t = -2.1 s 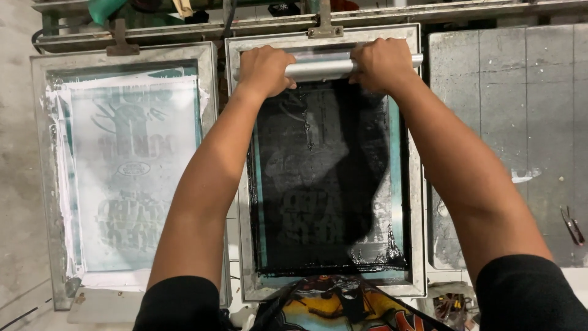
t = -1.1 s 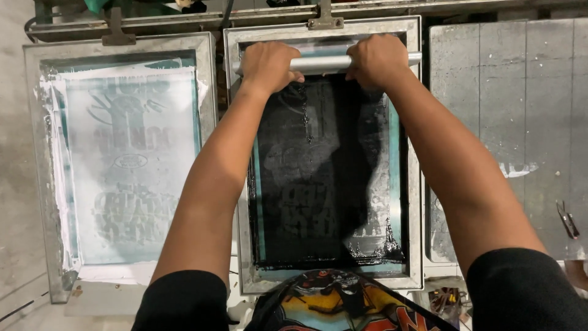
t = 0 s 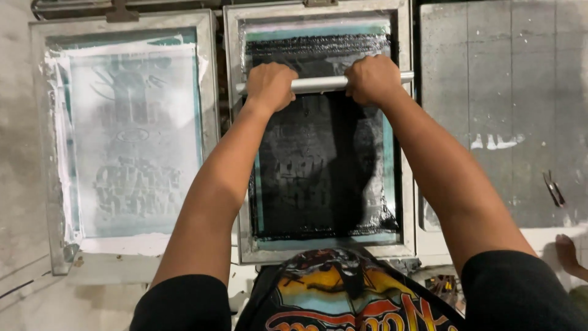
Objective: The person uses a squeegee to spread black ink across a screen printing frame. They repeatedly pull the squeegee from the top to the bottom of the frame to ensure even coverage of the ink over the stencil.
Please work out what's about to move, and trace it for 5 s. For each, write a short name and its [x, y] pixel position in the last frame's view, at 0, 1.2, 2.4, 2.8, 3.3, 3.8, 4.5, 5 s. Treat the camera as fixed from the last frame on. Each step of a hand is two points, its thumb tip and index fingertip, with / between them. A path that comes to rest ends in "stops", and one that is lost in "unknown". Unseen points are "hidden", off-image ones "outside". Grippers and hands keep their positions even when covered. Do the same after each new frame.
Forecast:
aluminum squeegee with orange blade: [324, 85] [330, 191] [331, 244] [333, 242] [337, 131] [333, 59] [324, 43] [319, 43]
left hand: [292, 93]/[291, 87] [296, 197]/[296, 199] [294, 241]/[295, 247] [289, 237]/[292, 252] [290, 132]/[293, 134] [293, 68]/[293, 67] [287, 55]/[273, 54] [281, 50]/[271, 55]
right hand: [346, 92]/[357, 87] [362, 192]/[363, 190] [362, 241]/[360, 238] [375, 239]/[370, 240] [374, 134]/[375, 135] [371, 62]/[363, 53] [352, 48]/[360, 44] [350, 49]/[353, 42]

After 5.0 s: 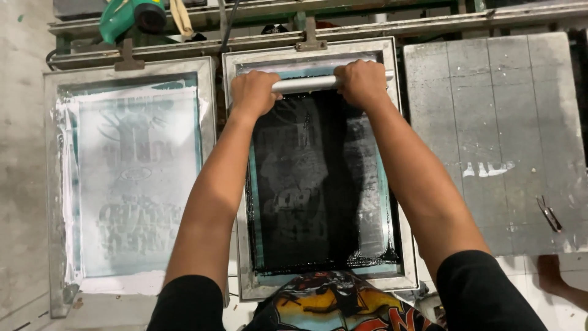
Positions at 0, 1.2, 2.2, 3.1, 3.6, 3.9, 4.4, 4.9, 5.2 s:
aluminum squeegee with orange blade: [312, 84] [314, 90] [318, 136] [324, 200] [329, 243] [331, 267] [332, 276] [331, 279] [331, 291]
left hand: [277, 91]/[268, 96] [287, 102]/[278, 102] [286, 144]/[282, 143] [289, 207]/[288, 208] [290, 242]/[289, 254] [293, 265]/[294, 272] [294, 272]/[295, 282] [294, 282]/[296, 274] [297, 303]/[298, 288]
right hand: [341, 89]/[344, 82] [336, 97]/[346, 89] [340, 139]/[351, 136] [353, 202]/[359, 198] [364, 243]/[362, 240] [365, 262]/[361, 261] [361, 276]/[362, 270] [363, 272]/[361, 267] [363, 280]/[357, 272]

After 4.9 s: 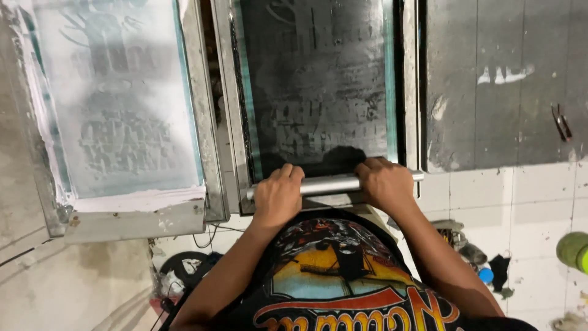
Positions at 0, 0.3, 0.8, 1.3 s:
aluminum squeegee with orange blade: [334, 185] [333, 196] [338, 208] [338, 220]
left hand: [294, 190]/[297, 182] [298, 209]/[300, 193] [302, 219]/[306, 209] [317, 215]/[297, 185]
right hand: [366, 178]/[364, 175] [365, 187]/[359, 180] [364, 205]/[361, 192] [385, 202]/[397, 177]

